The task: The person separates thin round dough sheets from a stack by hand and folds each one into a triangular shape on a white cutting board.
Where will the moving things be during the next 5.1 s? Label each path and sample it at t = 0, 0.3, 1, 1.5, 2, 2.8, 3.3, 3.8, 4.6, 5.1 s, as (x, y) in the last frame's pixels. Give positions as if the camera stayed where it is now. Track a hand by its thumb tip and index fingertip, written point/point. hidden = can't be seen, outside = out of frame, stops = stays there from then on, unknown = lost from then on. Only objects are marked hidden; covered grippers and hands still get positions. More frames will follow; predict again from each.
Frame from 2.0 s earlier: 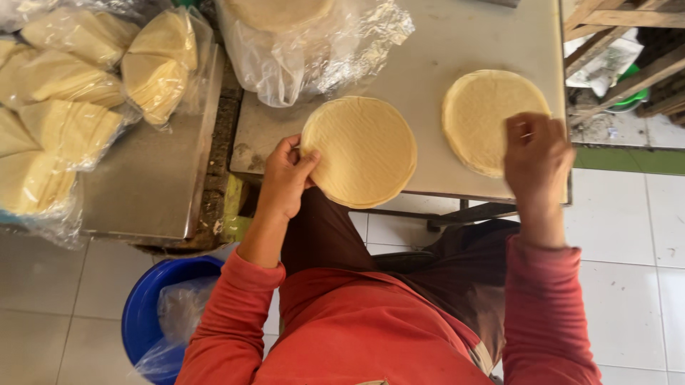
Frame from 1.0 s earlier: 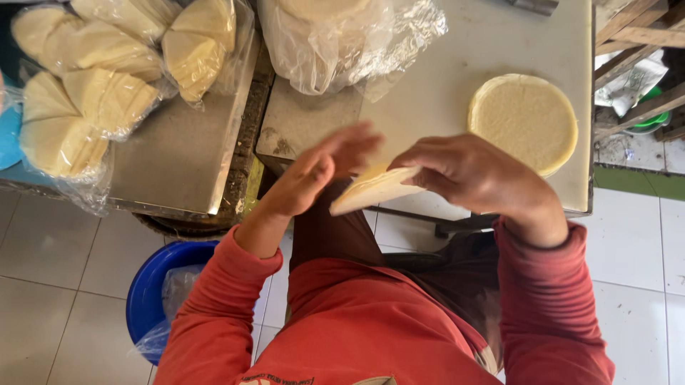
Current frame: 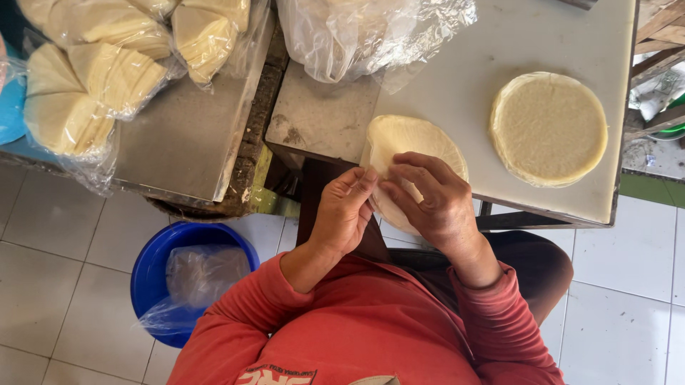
stack of round dough sheets: (415, 169) (412, 171) (394, 176) (421, 170) (437, 164) (441, 167) (441, 167) (407, 161) (384, 169) (382, 169)
thin round dough sheet: hidden hidden hidden hidden hidden (436, 163) (440, 160) (448, 149) (551, 122) (545, 128)
left hand: (366, 174)/(380, 176) (359, 181)/(372, 182) (332, 185)/(343, 186) (381, 188)/(393, 187) (406, 187)/(416, 182) (403, 182)/(399, 179) (398, 169)/(402, 170) (368, 153)/(379, 148) (339, 157)/(350, 152) (337, 155)/(348, 152)
right hand: (387, 184)/(396, 168) (406, 164)/(414, 162) (386, 250)/(381, 237) (396, 219)/(410, 189) (413, 203)/(424, 184) (439, 173)/(445, 173) (425, 161)/(432, 161) (477, 110)/(478, 115) (597, 89)/(593, 89) (591, 96)/(599, 90)

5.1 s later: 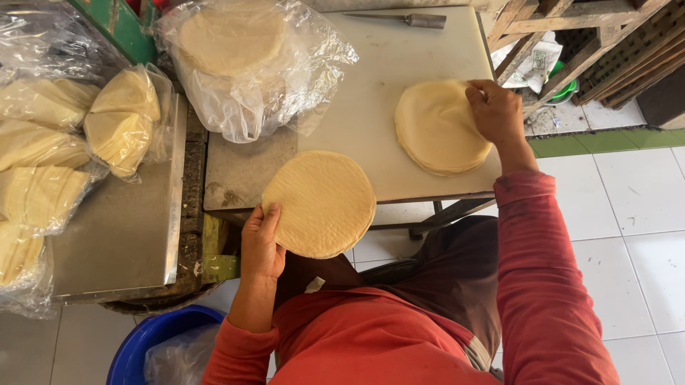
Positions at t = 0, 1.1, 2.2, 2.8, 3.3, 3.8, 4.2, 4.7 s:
stack of round dough sheets: (319, 203) (318, 202) (324, 190) (325, 190) (325, 191) (334, 192) (342, 200) (320, 194)
left hand: (271, 205)/(282, 197) (277, 200)/(283, 192) (292, 217)/(299, 214) (306, 226)/(311, 220) (297, 227)/(297, 220) (315, 224)/(312, 218) (304, 214)/(307, 206) (297, 190)/(304, 180)
right hand: (468, 88)/(473, 81) (354, 203)/(353, 185) (309, 231)/(313, 215) (315, 224)/(317, 214) (309, 227)/(316, 220) (314, 217)/(320, 206) (327, 196)/(331, 195) (332, 170)/(336, 171)

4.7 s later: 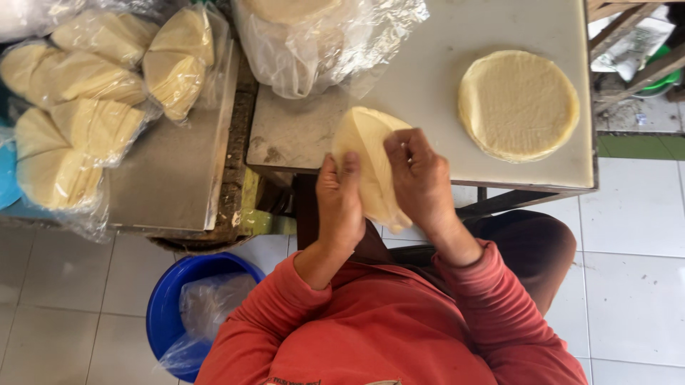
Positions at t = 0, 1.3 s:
stack of round dough sheets: (372, 166) (349, 175)
thin round dough sheet: (385, 160) (515, 82)
left hand: (350, 157)/(358, 149) (311, 155)/(321, 145)
right hand: (390, 142)/(393, 145) (581, 36)/(572, 34)

